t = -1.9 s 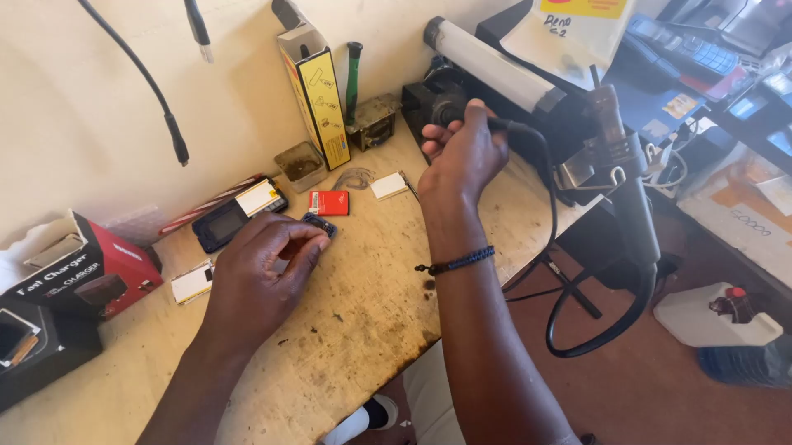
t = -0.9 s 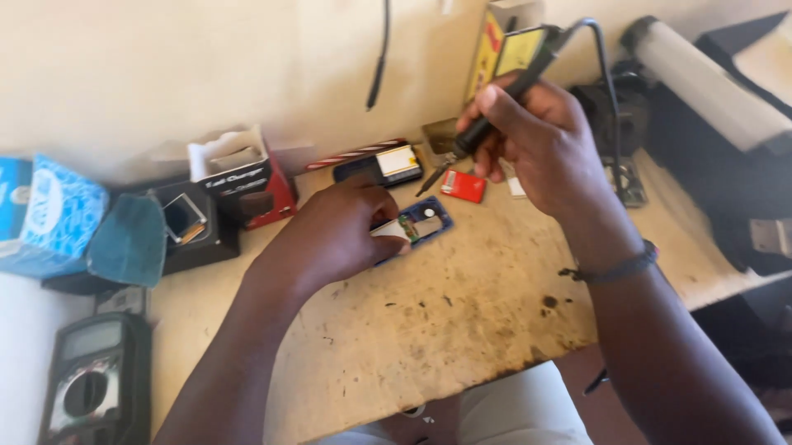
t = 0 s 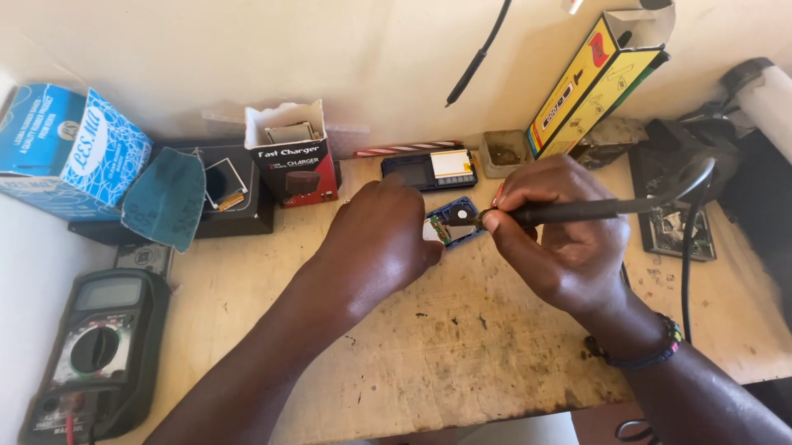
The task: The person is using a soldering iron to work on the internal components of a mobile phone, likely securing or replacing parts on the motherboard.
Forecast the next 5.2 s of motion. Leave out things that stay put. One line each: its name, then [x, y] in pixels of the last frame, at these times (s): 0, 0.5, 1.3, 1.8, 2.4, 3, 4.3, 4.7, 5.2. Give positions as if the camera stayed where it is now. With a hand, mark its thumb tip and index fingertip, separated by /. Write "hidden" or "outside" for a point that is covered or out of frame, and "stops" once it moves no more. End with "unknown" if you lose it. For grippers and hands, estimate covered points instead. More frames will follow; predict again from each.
black soldering iron: [551, 213] [536, 224] stops
left hand: [434, 251]/[407, 239] [436, 255]/[406, 233] [437, 254]/[403, 242] [435, 255]/[405, 243] [438, 256]/[412, 231] [439, 256]/[415, 228] stops
right hand: [489, 207]/[506, 209] [481, 213]/[494, 217] [478, 210]/[492, 215] [479, 211]/[493, 219] [480, 207]/[492, 218] [484, 205]/[494, 219] [483, 208]/[491, 219] [483, 207]/[494, 222] [485, 207]/[498, 224]

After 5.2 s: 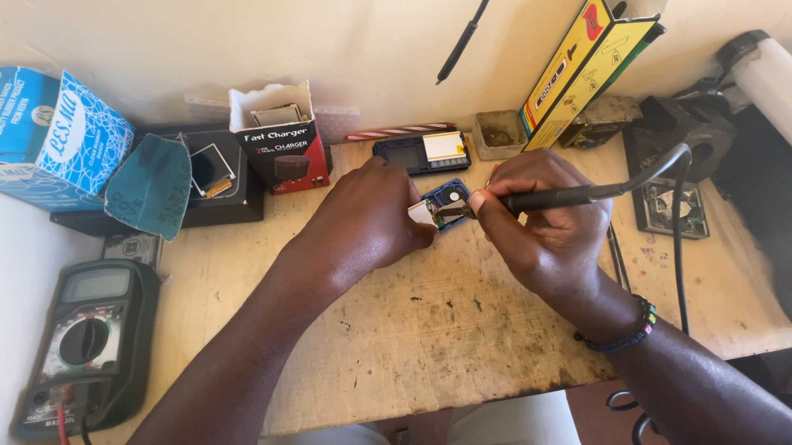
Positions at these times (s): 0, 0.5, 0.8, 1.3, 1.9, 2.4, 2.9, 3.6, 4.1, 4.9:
black soldering iron: [530, 200] [529, 201] [532, 204] [536, 204] [558, 184] [553, 184] [551, 185] [549, 187] [551, 185] [551, 180]
small white LCD screen with black patch: [420, 213] [420, 213] [420, 212] [421, 212] [365, 197] [357, 199] [357, 199] [363, 195] [329, 223] hidden
left hand: [434, 239]/[412, 211] [433, 239]/[412, 208] [431, 239]/[412, 210] [432, 238]/[414, 206] [350, 198]/[367, 211] [266, 209]/[291, 227] [314, 200]/[332, 195] [311, 204]/[329, 209] [289, 229]/[293, 232] [314, 205]/[328, 214]
right hand: [479, 185]/[492, 202] [478, 187]/[488, 201] [482, 188]/[495, 205] [484, 189]/[497, 209] [502, 163]/[513, 188] [497, 165]/[511, 189] [497, 167]/[508, 188] [496, 170]/[506, 189] [499, 168]/[509, 187] [498, 161]/[511, 179]

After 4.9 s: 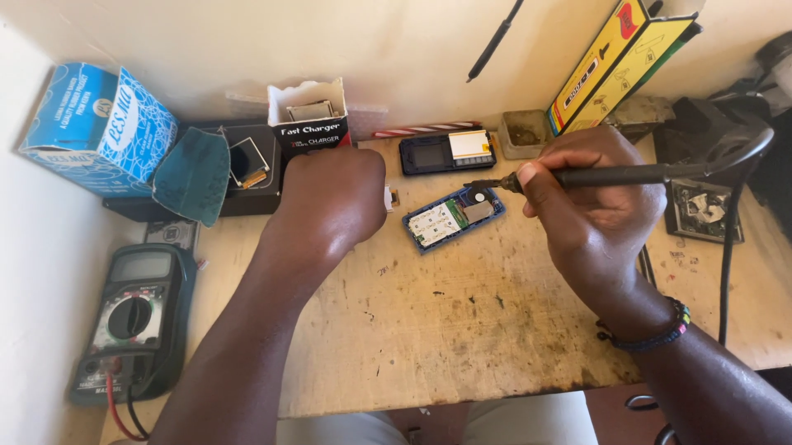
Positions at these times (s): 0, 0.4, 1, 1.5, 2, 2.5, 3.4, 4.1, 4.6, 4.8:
black soldering iron: [579, 178] [603, 150] [627, 119] [628, 125] [621, 128] [622, 124] [591, 134] [578, 131] [601, 101] [588, 106]
small white LCD screen with printed label: [386, 198] [433, 162] [492, 146] [517, 156] [510, 160] [460, 142] [434, 209] [419, 205] [429, 212] [428, 222]
left hand: [341, 200]/[354, 209] [440, 169]/[426, 161] [499, 151]/[484, 166] [521, 167]/[500, 176] [516, 169]/[499, 177] [492, 160]/[470, 146] [451, 250]/[434, 205] [408, 231]/[430, 191] [422, 234]/[417, 220] [418, 251]/[419, 214]
right hand: [526, 159]/[539, 177] [537, 156]/[566, 143] [557, 104]/[570, 121] [561, 105]/[581, 120] [557, 107]/[575, 124] [560, 100]/[582, 119] [531, 138]/[546, 141] [529, 144]/[541, 121] [571, 98]/[605, 89] [553, 106]/[579, 99]

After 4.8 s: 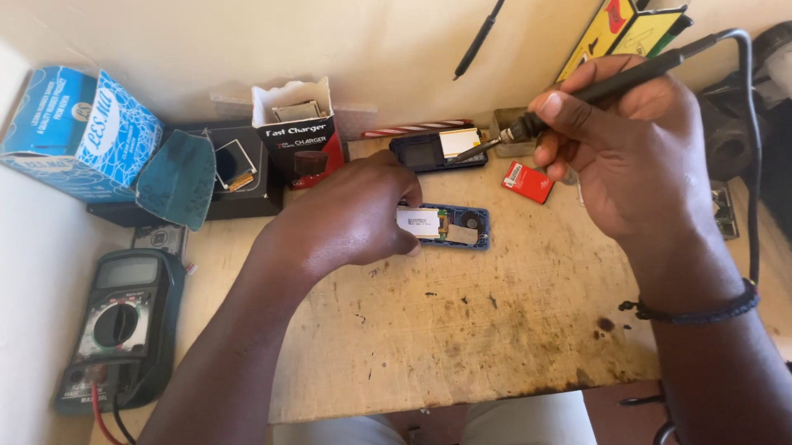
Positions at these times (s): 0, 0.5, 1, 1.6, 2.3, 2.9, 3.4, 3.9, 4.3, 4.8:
black soldering iron: [577, 101] [568, 115] [560, 128] [552, 136] [553, 149] [553, 149] [560, 150] [552, 156] stops
blue phone body with exposed circuit board: [443, 226] [442, 233] [443, 226] [447, 223] [446, 228] [448, 227] [446, 237] stops
left hand: [410, 252]/[410, 214] [397, 250]/[415, 233] [423, 247]/[422, 218] [429, 243]/[423, 216] [426, 244]/[424, 215] [420, 252]/[428, 215] [420, 227]/[443, 207] [430, 236]/[439, 215] [434, 238]/[440, 218] [439, 238]/[443, 219]
right hand: [541, 102]/[569, 95] [523, 126]/[552, 121] [520, 145]/[546, 118] [506, 156]/[534, 138] [501, 168]/[529, 154] [501, 166]/[529, 154] [509, 169]/[539, 154] [501, 175]/[531, 160] [498, 178]/[530, 163] [498, 182]/[528, 165]

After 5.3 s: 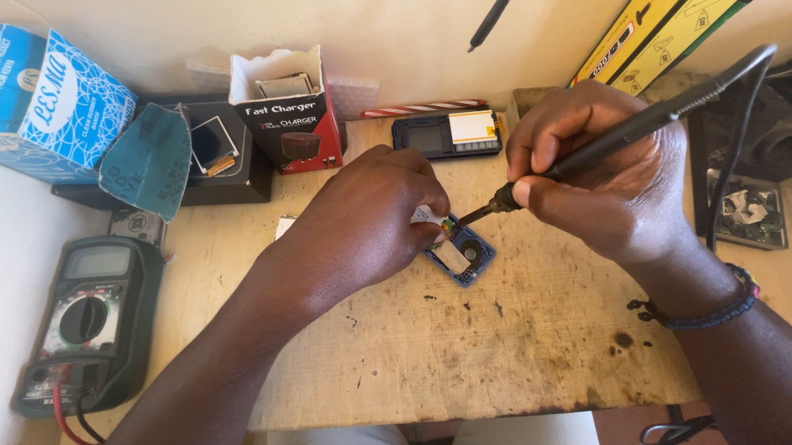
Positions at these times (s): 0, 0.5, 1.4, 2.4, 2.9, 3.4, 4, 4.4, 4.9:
black soldering iron: [575, 163] [579, 160] [572, 165] [568, 166] [564, 165] [562, 168] [558, 174] stops
left hand: [442, 238]/[445, 217] [443, 223]/[444, 225] [443, 226]/[444, 225] [443, 228]/[445, 223] [444, 228]/[445, 222] [445, 232]/[444, 223] [444, 235]/[436, 194] stops
right hand: [511, 183]/[547, 167] [513, 178]/[552, 165] [508, 182]/[547, 170] [501, 179]/[540, 167] [498, 179]/[538, 169] [496, 181]/[532, 171] [493, 191]/[528, 179] stops

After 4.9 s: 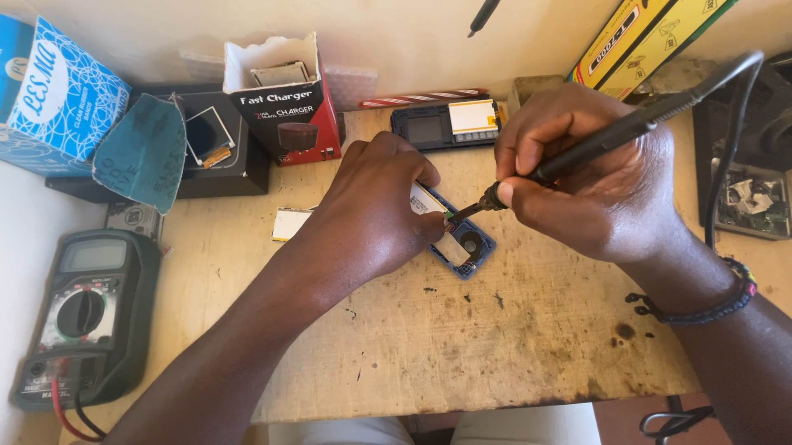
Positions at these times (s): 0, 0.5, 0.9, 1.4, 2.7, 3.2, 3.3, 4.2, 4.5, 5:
black soldering iron: [559, 163] [560, 164] [560, 163] [576, 154] [559, 163] [569, 154] [566, 156] [553, 164] stops
right hand: [493, 181]/[531, 169] [492, 183]/[531, 170] [492, 183]/[531, 171] [506, 169]/[544, 160] [493, 174]/[525, 168] [505, 164]/[539, 158] [499, 165]/[535, 160] [494, 173]/[522, 168] stops

